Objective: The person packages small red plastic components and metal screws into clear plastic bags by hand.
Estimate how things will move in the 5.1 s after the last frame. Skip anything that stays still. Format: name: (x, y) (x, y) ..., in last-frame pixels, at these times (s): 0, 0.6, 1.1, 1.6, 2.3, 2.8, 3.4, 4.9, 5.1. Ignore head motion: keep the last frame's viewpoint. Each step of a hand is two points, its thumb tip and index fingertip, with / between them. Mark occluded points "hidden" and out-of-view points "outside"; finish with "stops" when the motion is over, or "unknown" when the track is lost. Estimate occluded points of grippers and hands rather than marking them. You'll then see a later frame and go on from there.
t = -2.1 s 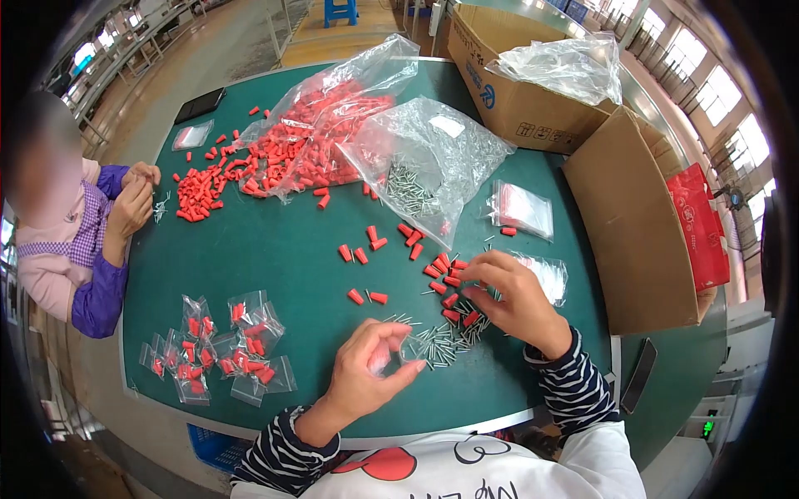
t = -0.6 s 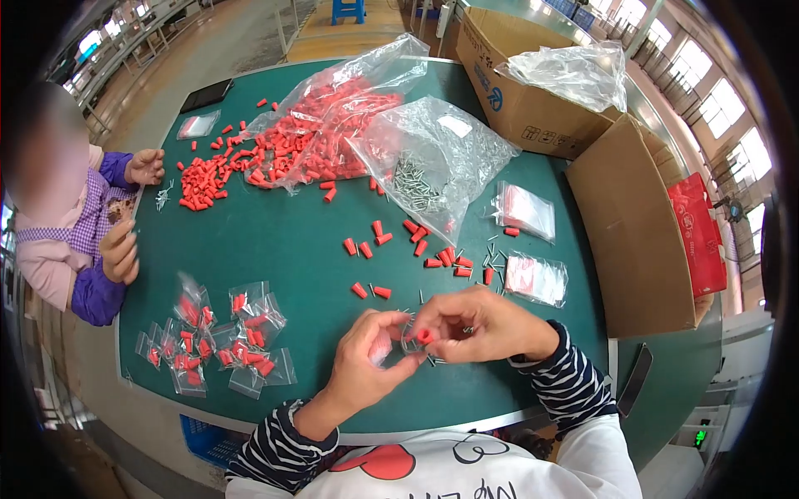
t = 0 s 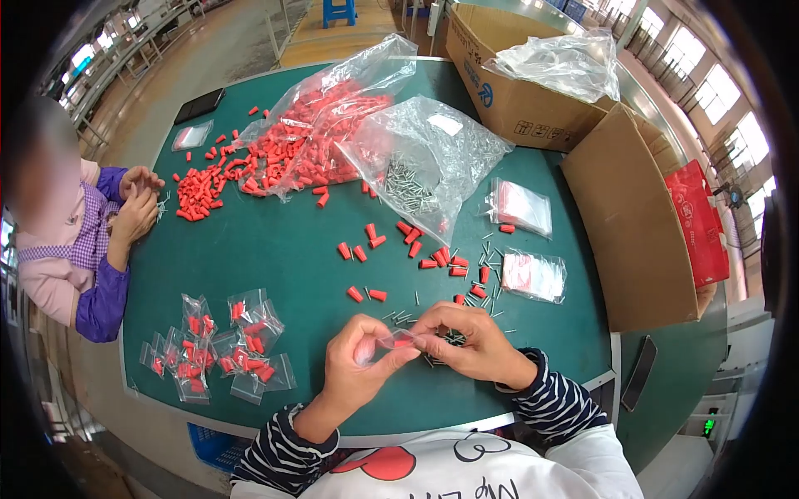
small clear zip bag: (399, 341) (407, 337) (410, 330) (412, 336) (410, 308) (261, 332) stops
bunch of empty clear zip bags: (365, 351) (357, 357) (358, 355) (355, 358) (358, 337) (383, 362) (386, 338) (375, 338) (385, 336)
pinch of red plastic caps: (403, 344) (410, 338) (419, 332) (417, 339) (413, 314) hidden hidden hidden hidden
left hand: (410, 354)/(391, 334) (397, 341)/(393, 335) (394, 338)/(392, 332) (395, 344)/(391, 338) (385, 323)/(387, 314) (398, 338)/(420, 312) (380, 300)/(402, 295) (412, 325)/(401, 319) (416, 329)/(413, 323)
right hand: (421, 347)/(415, 336) (422, 338)/(420, 332) (430, 326)/(430, 326) (427, 334)/(425, 331) (423, 308)/(422, 310) (397, 356)/(401, 333) (425, 315)/(423, 312) (420, 329)/(420, 318) (430, 325)/(435, 318)

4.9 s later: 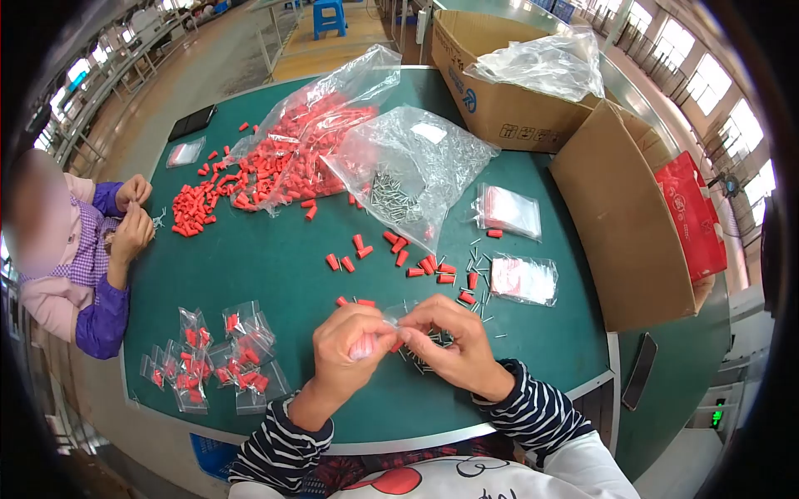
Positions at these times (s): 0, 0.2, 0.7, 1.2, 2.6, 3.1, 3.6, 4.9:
small clear zip bag: (397, 317) (406, 326) (399, 329) (399, 321) (350, 306) (366, 311) (402, 328) (386, 324)
bunch of empty clear zip bags: (362, 347) (372, 344) (353, 333) (369, 350) (316, 320) (333, 322) (369, 336) (346, 343)
small metal screws: hidden hidden hidden hidden hidden (410, 319) (415, 325) (381, 335)
left hand: (398, 333)/(387, 327) (403, 337)/(399, 331) (380, 320)/(379, 326) (394, 330)/(390, 335) (363, 323)/(353, 287) (377, 329)/(368, 294) (409, 346)/(405, 310) (360, 333)/(365, 293)
right hand: (405, 337)/(404, 325) (416, 332)/(420, 325) (413, 344)/(420, 339) (417, 348)/(409, 331) (397, 332)/(394, 318) (415, 331)/(418, 320) (421, 338)/(422, 322) (427, 341)/(430, 332)

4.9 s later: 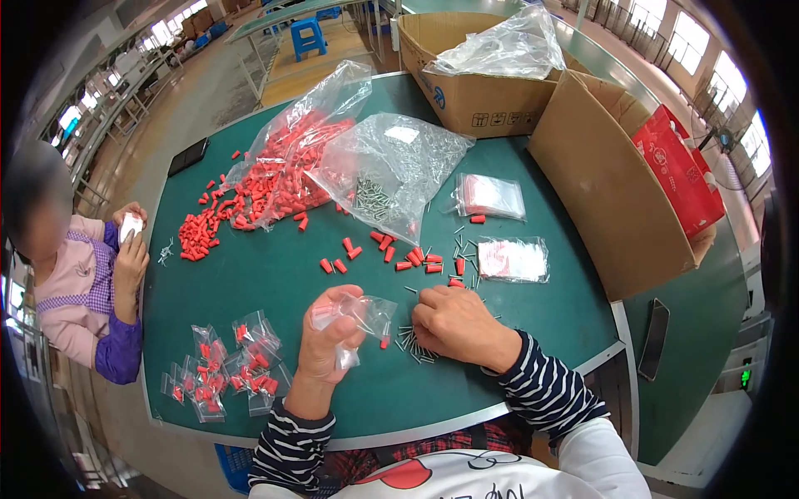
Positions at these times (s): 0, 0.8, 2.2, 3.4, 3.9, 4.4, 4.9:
small clear zip bag: (372, 313) (342, 332) (396, 320) (395, 322) (397, 313) (401, 314) (412, 279)
bunch of empty clear zip bags: (337, 334) (324, 337) (368, 333) (372, 334) (353, 331) stops
pinch of red plastic caps: hidden hidden hidden (400, 322) (401, 320) (406, 318) (415, 282)
small metal screws: (368, 324) (352, 341) hidden hidden hidden hidden hidden
small metal screw: hidden (435, 309) (396, 324) hidden hidden hidden hidden
left hand: (346, 322)/(352, 288) (294, 322)/(325, 291) (405, 335)/(394, 300) (401, 336)/(396, 300) (386, 322)/(381, 306) (393, 322)/(386, 315) (359, 295)/(373, 290)
right hand: (420, 329)/(422, 320) (436, 299)/(435, 294) (435, 317)/(432, 304) (418, 320)/(407, 289) (409, 315)/(409, 308) (409, 313)/(413, 311) (428, 276)/(426, 274)

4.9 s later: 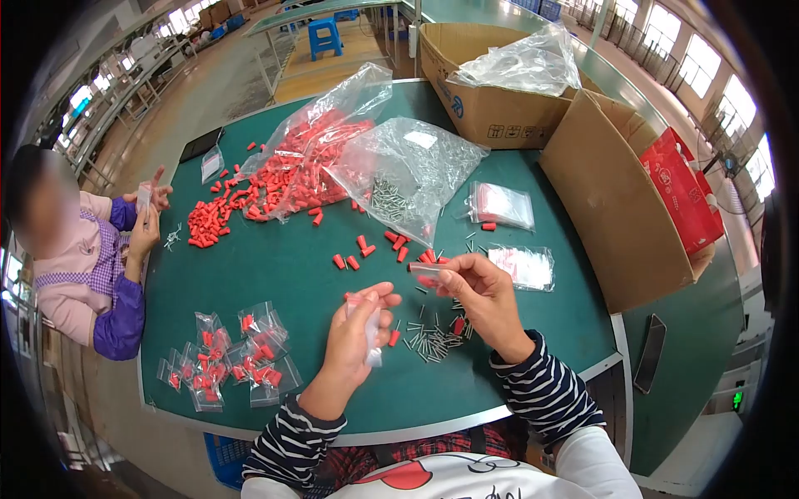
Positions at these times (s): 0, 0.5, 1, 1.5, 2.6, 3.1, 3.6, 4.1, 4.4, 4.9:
small clear zip bag: (428, 277) (306, 344) stops
small clear zip bag: hidden hidden hidden (404, 308) (404, 318) (399, 313) (398, 305) (398, 325) (373, 308) (354, 308)
bunch of empty clear zip bags: (368, 329) (389, 338) (391, 336) (379, 336) (375, 332) (359, 323) (357, 325) (372, 335) (344, 317) (325, 324)
pinch of red plastic caps: (428, 282) (364, 319) (303, 352) stops
left hand: (373, 291)/(386, 287) (379, 297)/(407, 287) (376, 300)/(404, 291) (387, 300)/(399, 291) (409, 324)/(398, 322) (384, 315)/(380, 313) (386, 315)/(382, 312) (409, 351)/(408, 300) (383, 325)/(375, 288) (364, 324)/(354, 291)
right hand: (443, 276)/(441, 274) (401, 328)/(411, 320) (406, 317)/(403, 311) (416, 296)/(415, 297) (416, 321)/(416, 316) (418, 319)/(417, 310) (425, 331)/(406, 316) (423, 341)/(407, 333) (431, 322)/(423, 313) (420, 333)/(418, 331)

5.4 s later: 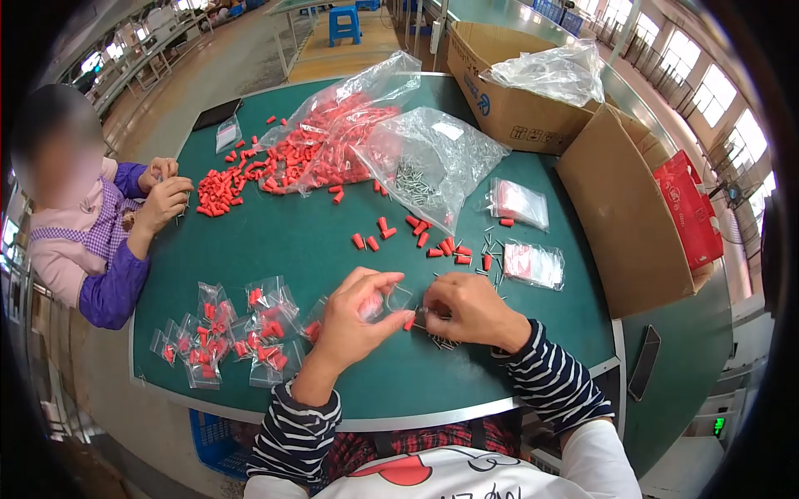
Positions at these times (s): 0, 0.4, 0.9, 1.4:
small clear zip bag: (398, 298) (390, 294) (347, 273) (371, 287)
bunch of empty clear zip bags: (370, 306) (362, 301) (321, 284) (350, 293)
pinch of red plastic caps: hidden hidden (400, 292) (409, 271)
small metal screws: (421, 324) (396, 287) hidden hidden
left hand: (407, 316)/(399, 276) (397, 308)/(389, 273) (361, 286)/(346, 253) (383, 301)/(370, 267)
right hand: (434, 318)/(434, 308) (413, 300)/(413, 283) (404, 310)/(401, 294) (409, 281)/(404, 268)

